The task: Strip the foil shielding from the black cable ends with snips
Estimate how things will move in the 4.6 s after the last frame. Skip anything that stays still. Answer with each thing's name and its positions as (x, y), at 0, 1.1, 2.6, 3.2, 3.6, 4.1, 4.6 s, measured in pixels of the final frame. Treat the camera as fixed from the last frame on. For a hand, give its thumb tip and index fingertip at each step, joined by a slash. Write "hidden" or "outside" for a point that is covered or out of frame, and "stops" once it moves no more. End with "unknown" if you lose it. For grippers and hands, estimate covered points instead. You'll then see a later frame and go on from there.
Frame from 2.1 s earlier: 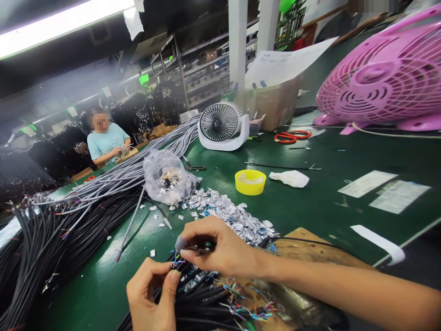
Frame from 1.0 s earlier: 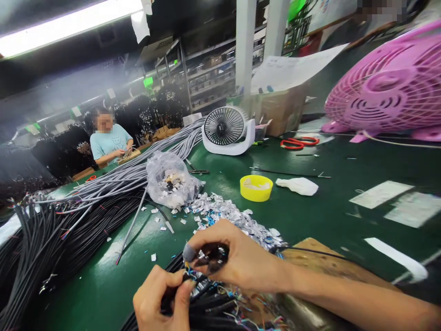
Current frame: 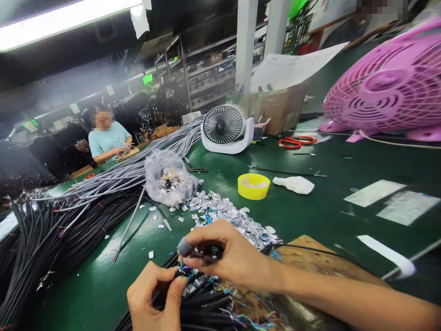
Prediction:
black thread snips: (207, 252) (208, 262) (210, 264) (202, 257) (207, 259) (187, 218) hidden
left hand: (177, 272)/(184, 285) (174, 270)/(181, 279) (175, 271)/(181, 280) (175, 273)/(183, 283) (176, 272)/(181, 278) (179, 266)/(179, 276) (180, 267)/(174, 262)
right hand: (186, 267)/(180, 264) (190, 272)/(174, 265) (188, 266)/(178, 264) (189, 269)/(175, 263) (190, 267)/(174, 257) (180, 220)/(177, 216) (248, 175)/(256, 173)

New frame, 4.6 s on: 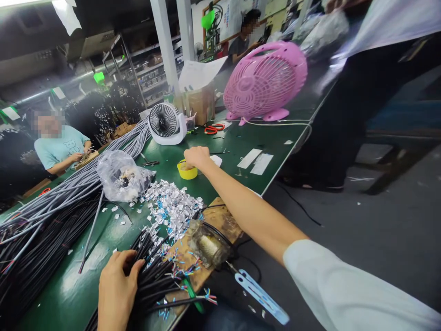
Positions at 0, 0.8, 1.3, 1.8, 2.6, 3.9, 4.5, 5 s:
black thread snips: hidden hidden hidden (136, 208) (142, 218) (146, 233) (148, 235) (164, 220)
black cable with exposed wires: hidden hidden hidden hidden (132, 248) (118, 251) (122, 249) (144, 254)
left hand: (140, 257)/(136, 254) (148, 240)/(146, 236) unknown
right hand: (183, 164)/(189, 161) (177, 164)/(180, 158) (175, 160)/(178, 157) (132, 214)/(132, 214) (124, 225)/(147, 229) (127, 238)/(130, 249) (128, 237)/(131, 245) (150, 242)/(147, 234)

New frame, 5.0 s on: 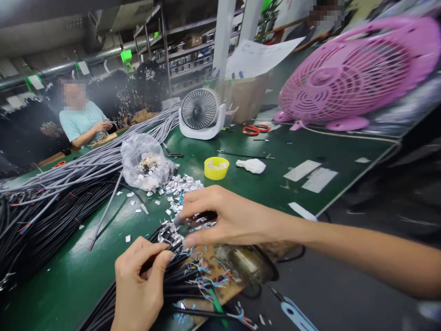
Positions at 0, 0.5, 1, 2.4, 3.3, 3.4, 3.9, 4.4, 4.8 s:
black thread snips: (201, 218) (189, 254) (186, 253) (178, 168) (180, 229) (178, 225) (183, 231) (177, 213) (180, 233)
black cable with exposed wires: (169, 250) (180, 268) (180, 277) (162, 251) (151, 240) (153, 240) (157, 239) (154, 246) (151, 250)
left hand: (165, 248)/(173, 253) (175, 262)/(190, 267) (187, 275)/(187, 286) (160, 247)/(166, 260) (150, 245)/(156, 244) (150, 246)/(158, 245) (157, 242)/(166, 241) (148, 252)/(157, 255) (141, 253)/(148, 250)
right hand: (181, 240)/(176, 229) (199, 264)/(201, 264) (197, 273)/(199, 274) (155, 184)/(173, 192) (162, 233)/(162, 239) (162, 232)/(166, 241) (170, 231)/(165, 238) (159, 232)/(173, 241) (158, 239)/(160, 244)

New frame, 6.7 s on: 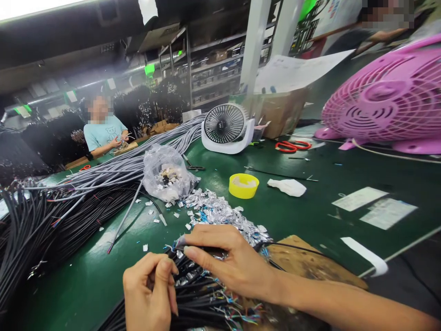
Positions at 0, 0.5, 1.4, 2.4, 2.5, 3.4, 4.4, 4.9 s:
black thread snips: (212, 251) (209, 250) (199, 242) (207, 217) (203, 233) (232, 199) (247, 190) (208, 241)
black cable with exposed wires: (169, 257) (178, 259) (169, 260) (168, 259) (174, 259) (179, 260) (174, 257) (173, 255)
left hand: (167, 254)/(179, 281) (177, 261)/(185, 274) (170, 260)/(170, 276) (174, 258)/(173, 272) (178, 259)/(179, 266) (180, 259)/(181, 276) (176, 256)/(178, 274) (176, 255)/(177, 271)
right hand: (184, 247)/(183, 259) (185, 246)/(200, 265) (169, 243)/(188, 252) (183, 217)/(189, 227) (181, 236)/(183, 238) (198, 204)/(212, 226) (204, 199)/(217, 221) (187, 244)/(184, 250)

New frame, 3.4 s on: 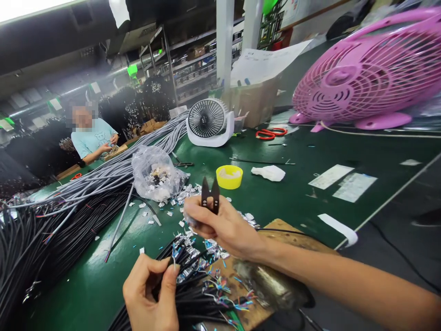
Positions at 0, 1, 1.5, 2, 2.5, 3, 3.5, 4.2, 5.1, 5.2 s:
black thread snips: (210, 197) (222, 187) (195, 240) (195, 243) (205, 250) (202, 259) (206, 268) (198, 251) (200, 248) (201, 255)
left hand: (171, 261)/(174, 278) (167, 259)/(170, 277) (167, 258)/(170, 273) (166, 259)/(171, 259) (164, 263)/(169, 263) (165, 263)/(178, 279) (172, 266)/(185, 283) (174, 265)/(182, 280) (165, 265)/(178, 288) (167, 265)/(178, 286)
right hand: (179, 206)/(196, 224) (183, 200)/(200, 219) (176, 246)/(174, 251) (180, 246)/(177, 252) (183, 250)/(185, 258) (179, 253)/(173, 256) (184, 256)/(181, 264) (188, 265)/(177, 262) (178, 258)/(177, 259) (180, 259)/(177, 263)

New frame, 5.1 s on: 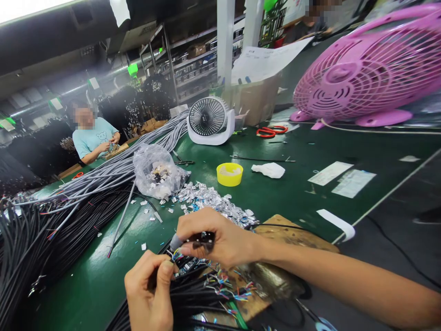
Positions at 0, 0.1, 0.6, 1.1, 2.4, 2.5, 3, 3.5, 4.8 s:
black thread snips: (201, 241) (202, 247) (200, 246) (189, 236) (199, 247) (198, 250) (199, 240) (207, 260) (198, 248)
black cable with exposed wires: (170, 259) (170, 259) (170, 258) (176, 265) (176, 266) (176, 266) (167, 261) (170, 258) (170, 263)
left hand: (168, 257)/(179, 280) (169, 258)/(180, 278) (169, 256)/(180, 274) (174, 263)/(187, 287) (174, 264)/(186, 282) (174, 263)/(186, 281) (167, 260)/(176, 277) (170, 257)/(180, 270) (169, 264)/(175, 275)
right hand: (180, 250)/(179, 251) (182, 251)/(179, 255) (182, 249)/(173, 253) (175, 253)/(185, 258) (183, 257)/(182, 261) (187, 257)/(184, 264) (179, 248)/(178, 251) (184, 252)/(179, 255) (185, 256)/(188, 260)

